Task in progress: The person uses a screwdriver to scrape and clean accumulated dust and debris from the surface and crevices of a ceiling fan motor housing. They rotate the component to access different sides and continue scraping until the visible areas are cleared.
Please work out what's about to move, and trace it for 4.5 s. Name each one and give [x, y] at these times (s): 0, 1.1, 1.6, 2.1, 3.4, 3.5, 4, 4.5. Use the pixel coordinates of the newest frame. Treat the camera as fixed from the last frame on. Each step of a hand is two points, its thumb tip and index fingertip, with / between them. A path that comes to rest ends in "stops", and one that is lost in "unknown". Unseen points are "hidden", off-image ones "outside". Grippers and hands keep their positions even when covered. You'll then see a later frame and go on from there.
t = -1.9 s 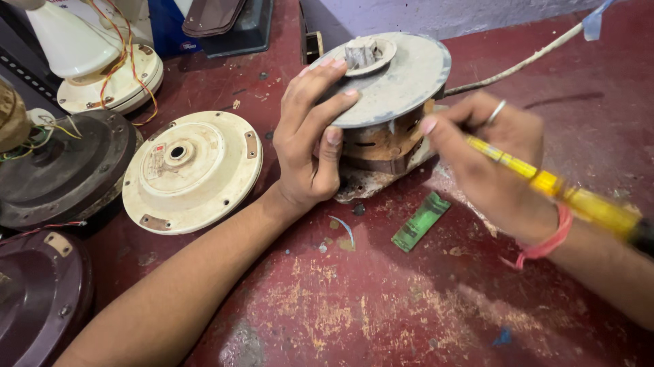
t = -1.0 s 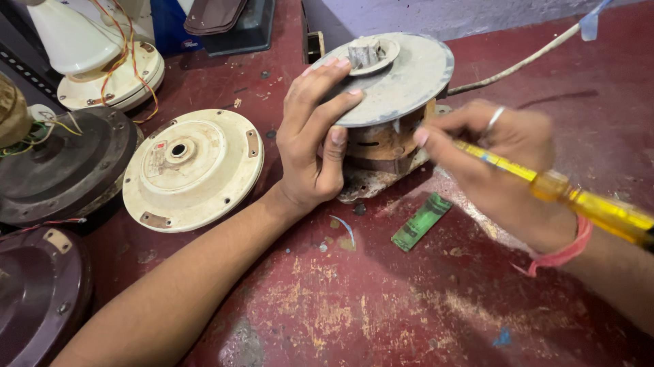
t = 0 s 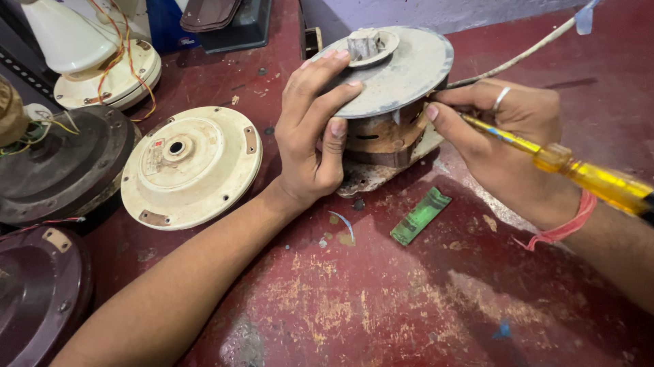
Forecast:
yellow screwdriver: [552, 159] [572, 148] [573, 144] [568, 154] [538, 188] [551, 165] [536, 195] [540, 203]
right hand: [434, 111]/[434, 107] [442, 103]/[436, 106] [440, 113]/[438, 120] [440, 119]/[435, 128] [427, 127]/[428, 116] [432, 115]/[432, 111] [415, 133]/[416, 126] [431, 136]/[432, 127]

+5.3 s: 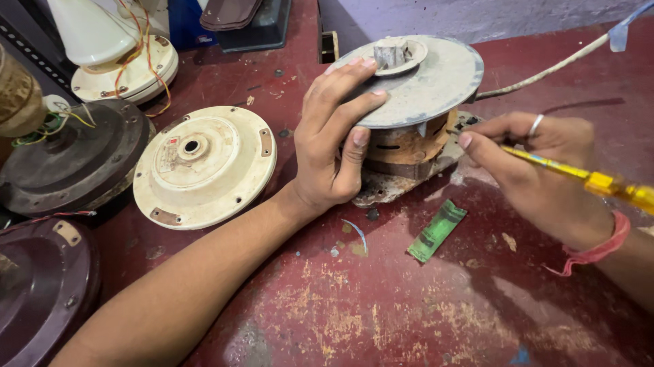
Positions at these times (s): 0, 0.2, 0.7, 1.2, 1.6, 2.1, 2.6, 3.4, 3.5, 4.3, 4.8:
rusty motor with grey disc: [407, 121] [406, 122] [405, 122] [405, 121] [407, 120] [416, 123] [406, 122] [400, 111] [404, 111] [478, 140] [489, 149]
yellow screwdriver: [600, 185] [588, 215] [602, 180] [602, 204] [606, 179] outside [628, 171] [541, 208] [546, 208] [638, 172] [625, 194]
left hand: [366, 125]/[380, 94] [366, 125]/[380, 94] [366, 126]/[380, 94] [365, 124]/[379, 92] [365, 125]/[381, 93] [395, 146]/[394, 124] [316, 98]/[325, 96] [405, 199]/[406, 120] [402, 188]/[409, 122] [434, 92]/[408, 14] [419, 147]/[442, 102]
right hand: [473, 136]/[473, 138] [459, 155]/[457, 154] [469, 134]/[466, 138] [465, 153]/[463, 150] [483, 121]/[482, 133] [597, 49]/[611, 52] [600, 43]/[567, 66] [471, 129]/[475, 122] [484, 116]/[486, 115] [554, 55]/[577, 44] [609, 61]/[616, 73]

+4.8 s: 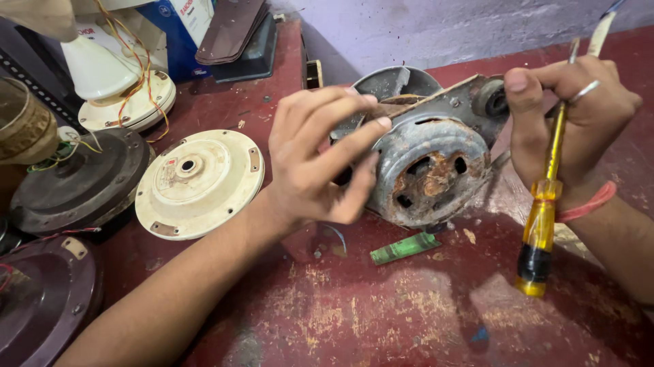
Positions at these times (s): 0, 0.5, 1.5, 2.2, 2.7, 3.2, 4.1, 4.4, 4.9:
rusty motor with grey disc: [424, 155] [423, 160] [394, 148] [389, 151] [390, 154] [389, 162] [386, 156] [380, 140] [375, 132]
yellow screwdriver: [547, 190] [599, 155] [615, 118] [613, 119] [582, 137] [538, 163] [569, 92] outside [526, 53]
left hand: [372, 156]/[382, 122] [371, 137]/[347, 153] [332, 94]/[335, 124] [330, 101]/[340, 116] [324, 104]/[332, 117] [324, 95]/[327, 100] [389, 205]/[369, 71] [387, 171]/[348, 67] [389, 160]/[340, 76]
right hand: [517, 87]/[529, 96] [528, 107]/[509, 119] [510, 90]/[485, 103] [578, 82]/[535, 88] [584, 73]/[562, 72] [524, 146]/[520, 152] [482, 97]/[485, 105] [482, 27]/[461, 23] [415, 103]/[413, 95]

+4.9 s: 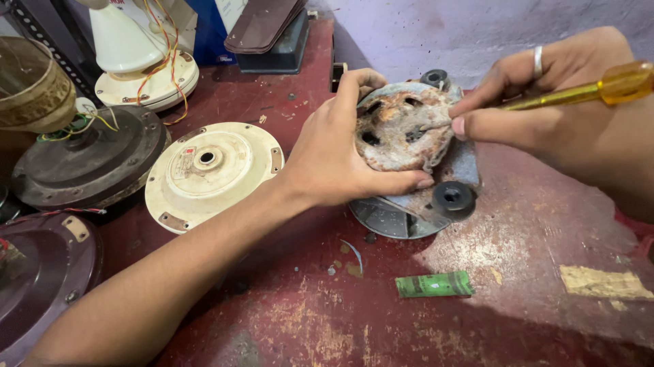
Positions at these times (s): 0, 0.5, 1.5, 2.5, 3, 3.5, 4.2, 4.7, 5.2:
yellow screwdriver: [613, 87] [630, 68] [626, 69] [646, 116] [610, 304] [579, 273] [598, 281] [580, 278] [627, 215]
left hand: [424, 183]/[382, 80] [431, 193]/[384, 78] [433, 187]/[384, 78] [426, 187]/[380, 83] [422, 181]/[378, 84] [423, 183]/[388, 83] [420, 195]/[395, 82] [420, 203]/[400, 94] [420, 204]/[401, 96]
right hand: [463, 123]/[463, 113] [479, 120]/[480, 122] [500, 62]/[506, 60] [490, 127]/[499, 127] [510, 189]/[493, 186] [467, 198]/[475, 192] [491, 194]/[488, 202] [481, 205]/[477, 213] [509, 139]/[511, 147]

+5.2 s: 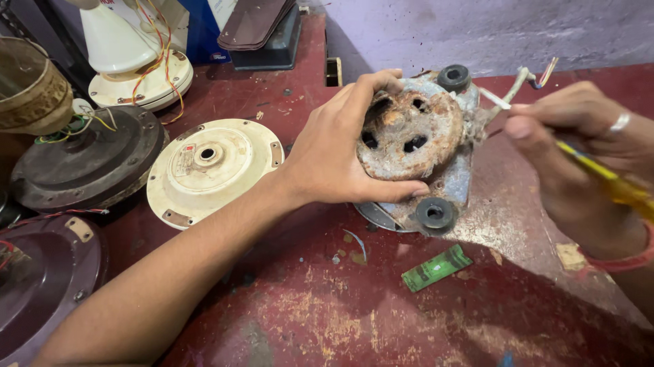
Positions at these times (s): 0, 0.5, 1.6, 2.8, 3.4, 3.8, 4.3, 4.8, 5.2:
rusty motor with grey disc: [413, 144] [413, 143] [415, 145] [421, 157] [422, 155] [417, 150] stops
yellow screwdriver: [620, 190] [647, 184] hidden [603, 268] [634, 217] [620, 258] [584, 265] [607, 260] [577, 287]
left hand: [419, 191]/[395, 85] [420, 191]/[397, 82] [424, 196]/[399, 76] [430, 209]/[408, 84] [433, 204]/[408, 76] [427, 193]/[399, 73] stops
right hand: [503, 122]/[505, 130] [530, 132]/[538, 101] outside/[613, 59] [482, 178]/[489, 191] [520, 142]/[523, 160] [491, 163]/[500, 181] [489, 167]/[506, 197] [488, 167]/[502, 185] [470, 196]/[483, 206]

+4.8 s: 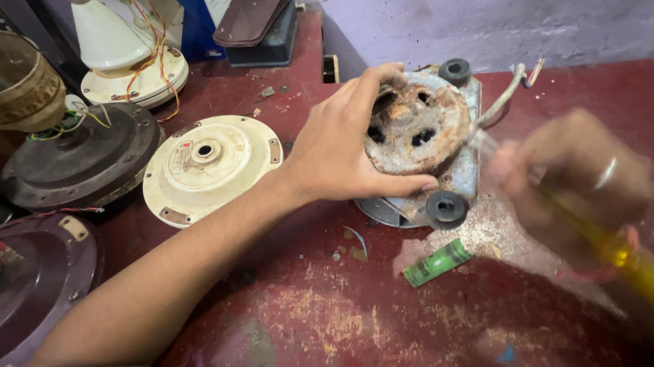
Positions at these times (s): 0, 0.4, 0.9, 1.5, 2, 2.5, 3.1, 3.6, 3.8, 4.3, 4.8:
rusty motor with grey disc: [420, 142] [422, 140] [419, 134] [416, 134] [416, 136] [416, 138] [414, 136] [403, 133] [399, 130] [405, 138] [413, 144]
yellow screwdriver: [613, 250] [583, 277] [614, 218] [615, 242] [615, 221] [639, 246] [637, 228] [620, 230] [624, 229] [600, 238] [588, 274]
left hand: [429, 184]/[399, 67] [432, 182]/[403, 66] [428, 171]/[397, 66] [421, 168]/[396, 66] [423, 175]/[400, 67] [419, 183]/[400, 68] [415, 182]/[399, 64] [398, 143]/[369, 60] [401, 124]/[366, 78] [397, 154]/[394, 67] [403, 173]/[405, 70]
right hand: [493, 159]/[507, 177] [475, 188]/[488, 198] [520, 133]/[522, 154] [499, 146]/[497, 159] [503, 130]/[506, 140] [514, 153]/[521, 150] [528, 145]/[521, 134] [505, 154]/[511, 146] [504, 153]/[511, 146] [489, 176]/[489, 169] [496, 200]/[497, 204]

